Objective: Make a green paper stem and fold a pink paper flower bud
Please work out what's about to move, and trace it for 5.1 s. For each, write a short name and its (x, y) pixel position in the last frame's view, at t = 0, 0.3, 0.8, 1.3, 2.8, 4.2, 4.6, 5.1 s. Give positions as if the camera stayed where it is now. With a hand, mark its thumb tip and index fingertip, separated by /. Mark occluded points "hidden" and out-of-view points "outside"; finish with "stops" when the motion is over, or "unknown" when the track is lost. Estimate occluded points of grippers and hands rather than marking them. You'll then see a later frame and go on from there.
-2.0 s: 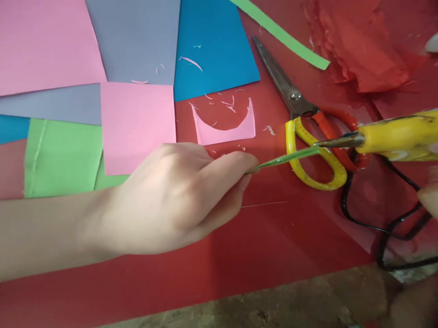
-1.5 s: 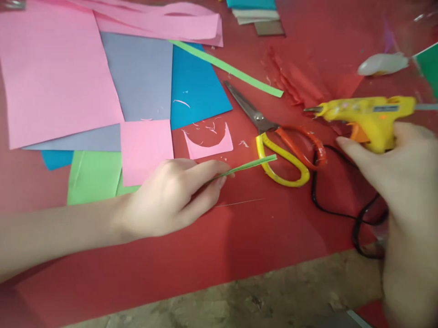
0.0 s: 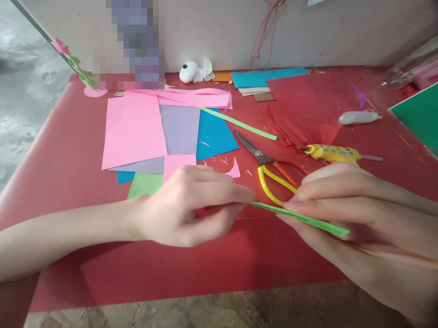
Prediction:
rolled green paper stem: (287, 212) (288, 214) (278, 219) (267, 212) (267, 202) (262, 203) stops
left hand: (232, 202)/(255, 215) (232, 202)/(257, 218) (249, 213)/(258, 220) (245, 210)/(250, 218) (241, 207)/(255, 215) stops
right hand: (284, 215)/(297, 216) (283, 213)/(297, 224) (264, 214)/(281, 228) (258, 206)/(268, 216) (260, 200)/(265, 211) (269, 203)/(272, 212) (268, 207)/(286, 223) (272, 210)/(273, 214)

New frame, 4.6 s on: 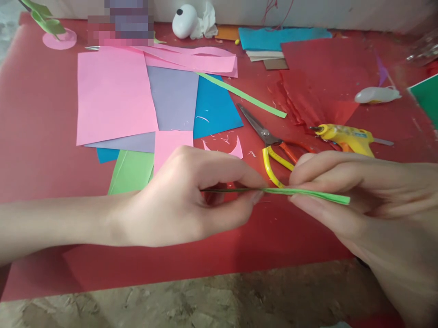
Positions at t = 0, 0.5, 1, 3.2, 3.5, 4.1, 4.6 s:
rolled green paper stem: (276, 190) (274, 191) (271, 186) (268, 176) (271, 182) (274, 191) (276, 192)
left hand: (250, 190)/(257, 204) (251, 187)/(257, 201) (245, 187)/(256, 198) (248, 179)/(260, 193) (251, 183)/(263, 198) (253, 192)/(268, 200) (249, 189)/(265, 196)
right hand: (280, 191)/(303, 210) (286, 195)/(291, 201) (296, 186)/(292, 198) (290, 178)/(292, 167) (281, 187)/(284, 180) (270, 193)/(279, 193) (269, 200)/(285, 198)

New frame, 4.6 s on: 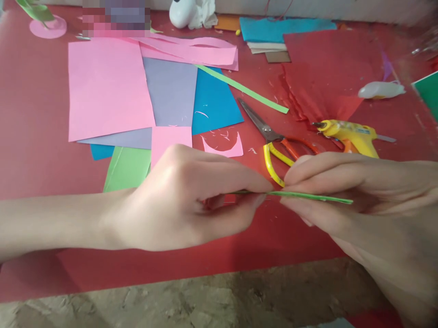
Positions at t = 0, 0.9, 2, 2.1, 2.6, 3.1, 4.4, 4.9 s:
rolled green paper stem: (279, 193) (281, 192) (279, 190) (279, 190) (280, 189) (286, 192) (309, 189) (306, 197)
left hand: (250, 190)/(267, 198) (256, 193)/(270, 198) (250, 187)/(259, 201) (251, 188)/(258, 204) (257, 191)/(268, 203) (259, 196)/(267, 206) (267, 199)/(274, 219) (264, 206)/(268, 223)
right hand: (271, 200)/(289, 200) (281, 196)/(302, 205) (294, 194)/(313, 205) (294, 194)/(311, 205) (273, 195)/(285, 192) (270, 193)/(281, 197) (272, 192)/(280, 198) (277, 194)/(296, 212)

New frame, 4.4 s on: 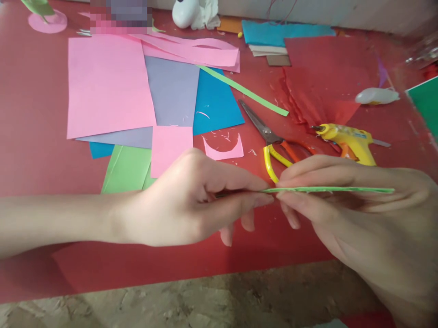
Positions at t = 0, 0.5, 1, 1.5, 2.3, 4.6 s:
rolled green paper stem: (311, 190) (308, 198) (304, 194) (285, 199) (307, 202) (275, 203)
left hand: (269, 199)/(276, 219) (266, 206)/(269, 223) (264, 201)/(264, 225) (260, 203)/(265, 221) (258, 199)/(257, 225) (246, 202)/(258, 230)
right hand: (274, 192)/(283, 198) (278, 195)/(298, 212) (270, 196)/(287, 195) (284, 191)/(278, 197) (273, 203)/(289, 195) (288, 207)/(288, 201)

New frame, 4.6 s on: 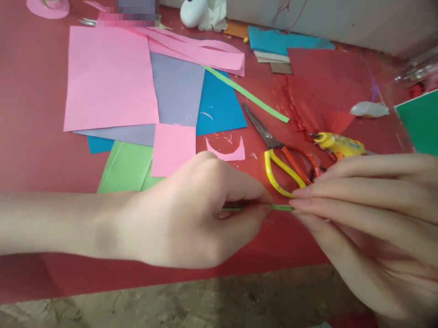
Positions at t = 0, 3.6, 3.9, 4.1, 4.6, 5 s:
rolled green paper stem: (279, 208) (275, 194) (274, 194) (270, 197) stops
left hand: (250, 206)/(261, 233) (254, 200)/(251, 229) (255, 198)/(253, 229) (250, 201)/(250, 229) (244, 199)/(247, 225) (248, 201)/(252, 224)

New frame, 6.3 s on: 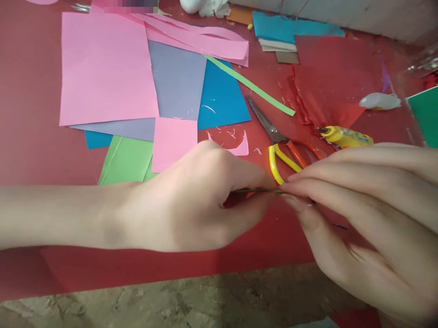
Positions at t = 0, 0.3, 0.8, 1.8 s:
rolled green paper stem: (270, 191) (286, 196) (266, 171) (245, 163)
left hand: (263, 196)/(263, 216) (257, 197)/(250, 226) (249, 174)/(252, 197) (243, 164)/(244, 173)
right hand: (288, 197)/(287, 190) (296, 194)/(290, 198) (319, 150)/(329, 153) (299, 172)/(310, 173)

